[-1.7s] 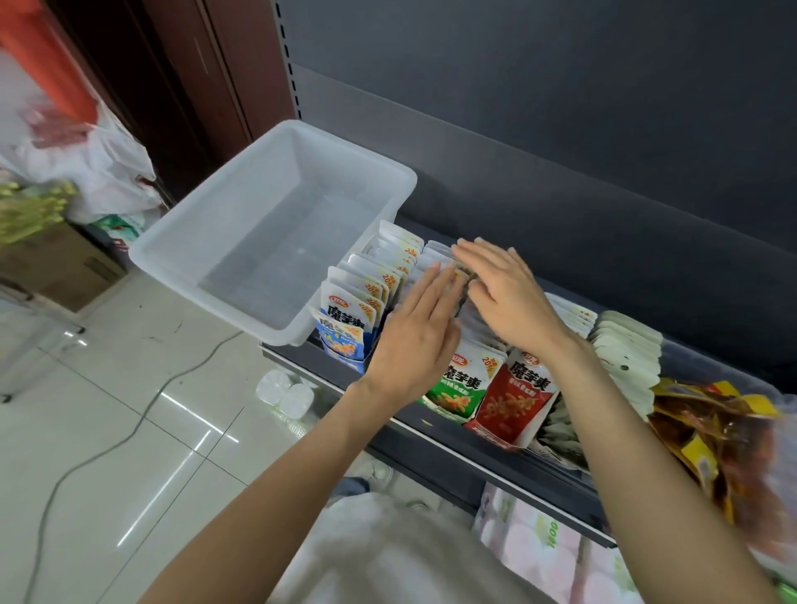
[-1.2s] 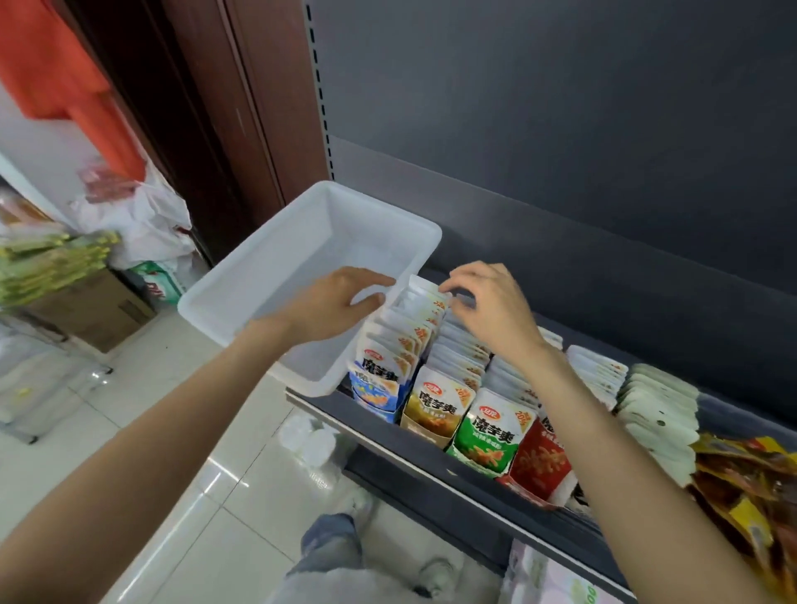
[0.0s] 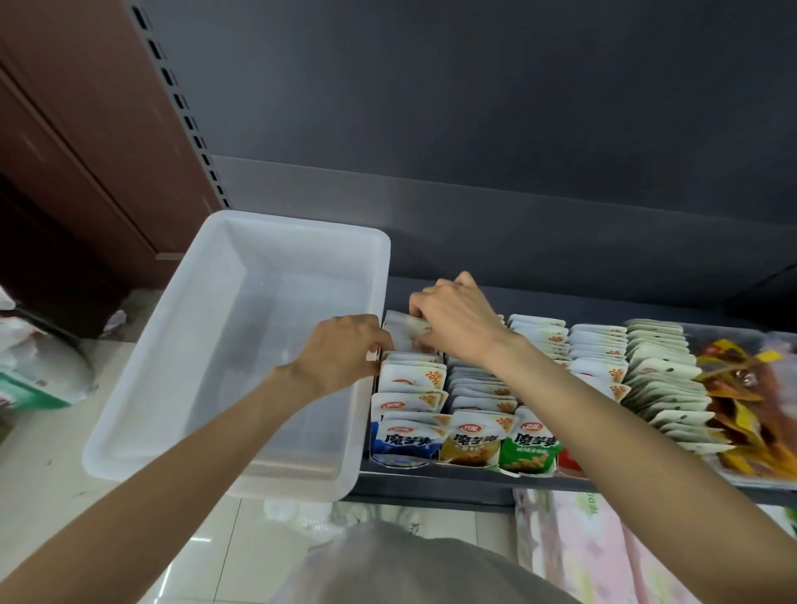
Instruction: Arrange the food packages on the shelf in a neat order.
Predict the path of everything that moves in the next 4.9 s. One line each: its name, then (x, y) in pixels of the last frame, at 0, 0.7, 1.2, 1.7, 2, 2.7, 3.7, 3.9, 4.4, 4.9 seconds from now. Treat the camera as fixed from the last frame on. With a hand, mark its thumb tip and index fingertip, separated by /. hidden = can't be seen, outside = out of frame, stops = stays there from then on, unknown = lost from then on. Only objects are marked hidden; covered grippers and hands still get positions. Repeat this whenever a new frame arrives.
row of blue and white snack packets: (410, 386) (409, 391) (409, 381) (410, 366) (411, 364) (408, 362) (408, 359) stops
left hand: (392, 356)/(393, 346) (389, 359)/(386, 356) (386, 350)/(386, 342) (390, 340)/(388, 330) (391, 333)/(386, 316) (396, 318)/(398, 313) (375, 278)/(388, 267) (369, 326)/(376, 317) (389, 335)/(384, 321) (385, 330)/(378, 325)
right hand: (414, 328)/(413, 314) (417, 313)/(414, 316) (422, 316)/(414, 314) (418, 305)/(420, 303) (414, 306)/(419, 307) (411, 299)/(414, 306) (426, 324)/(423, 308) (421, 323)/(426, 295) (440, 314)/(434, 316) (423, 310)/(427, 312)

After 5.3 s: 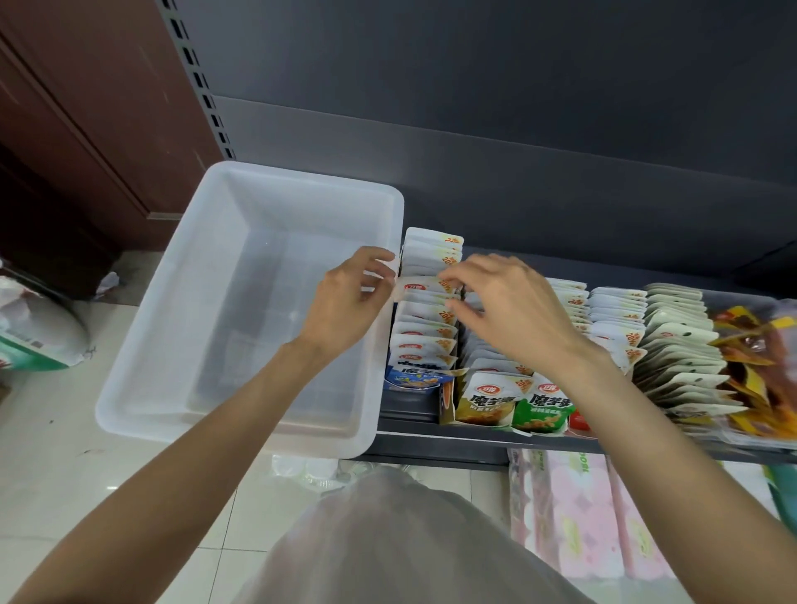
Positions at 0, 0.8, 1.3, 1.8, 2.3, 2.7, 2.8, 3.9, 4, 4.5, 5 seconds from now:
row of blue and white snack packets: (426, 311) (426, 313) (426, 312) (426, 312) (428, 310) (429, 314) (430, 324) (427, 329) (426, 329) (424, 332) (424, 340)
left hand: (388, 274)/(391, 258) (398, 313)/(412, 276) (399, 300)/(395, 270) (398, 290)/(391, 264) (438, 330)/(403, 268) (459, 324)/(414, 256) (457, 332)/(411, 263) (416, 343)/(402, 298) (422, 327)/(397, 285) (410, 325)/(405, 291) (418, 280)/(403, 254)
right hand: (448, 298)/(441, 275) (426, 315)/(421, 310) (481, 286)/(462, 244) (454, 320)/(451, 299) (460, 301)/(450, 250) (427, 248)/(439, 257) (426, 253)/(445, 265) (423, 352)/(453, 305) (426, 352)/(451, 309) (427, 343)/(442, 309) (451, 268)/(445, 250)

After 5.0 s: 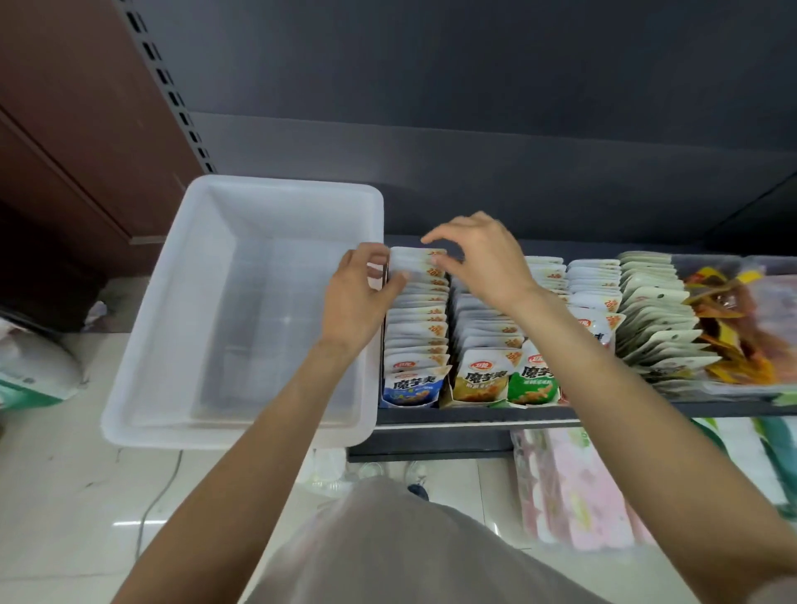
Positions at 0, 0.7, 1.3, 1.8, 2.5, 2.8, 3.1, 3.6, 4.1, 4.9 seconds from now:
row of blue and white snack packets: (416, 326) (416, 331) (415, 330) (415, 330) (412, 328) (416, 335) (419, 340) (421, 341) (427, 352) (428, 352)
left hand: (405, 270)/(388, 246) (391, 245)/(397, 225) (393, 253)/(420, 263) (404, 257)/(397, 254) (410, 302)/(402, 274) (416, 303)/(417, 279) (419, 303)/(421, 281) (417, 288)/(408, 273) (395, 301)/(392, 277) (430, 337)/(421, 300)
right hand: (435, 256)/(427, 239) (439, 249)/(424, 251) (457, 289)/(449, 251) (450, 292)/(436, 263) (418, 370)/(415, 314) (431, 357)/(413, 320) (429, 361)/(416, 321) (418, 348)/(418, 306) (465, 323)/(458, 304) (444, 364)/(449, 322)

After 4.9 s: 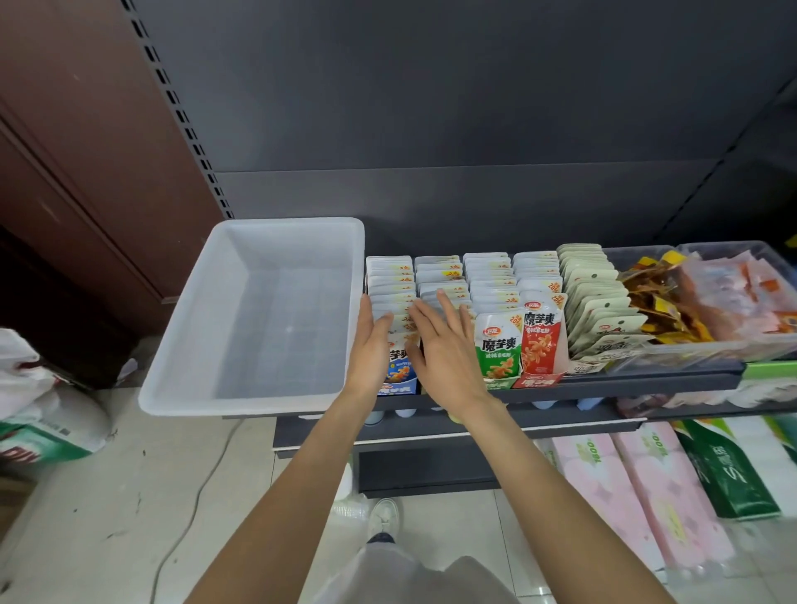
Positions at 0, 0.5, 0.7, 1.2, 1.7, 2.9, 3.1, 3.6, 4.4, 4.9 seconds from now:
left hand: (393, 309)/(387, 286) (380, 304)/(383, 285) (357, 314)/(358, 292) (377, 332)/(385, 311) (381, 332)/(379, 308) (390, 301)/(365, 272) (388, 296)/(364, 269) (383, 295)/(367, 270) (355, 296)/(354, 284) (377, 322)/(377, 301)
right hand: (410, 337)/(413, 304) (410, 326)/(411, 298) (423, 321)/(417, 299) (424, 338)/(423, 308) (407, 316)/(402, 291) (412, 307)/(413, 298) (406, 293)/(407, 288) (409, 299)/(402, 284) (423, 303)/(422, 281) (427, 338)/(421, 303)

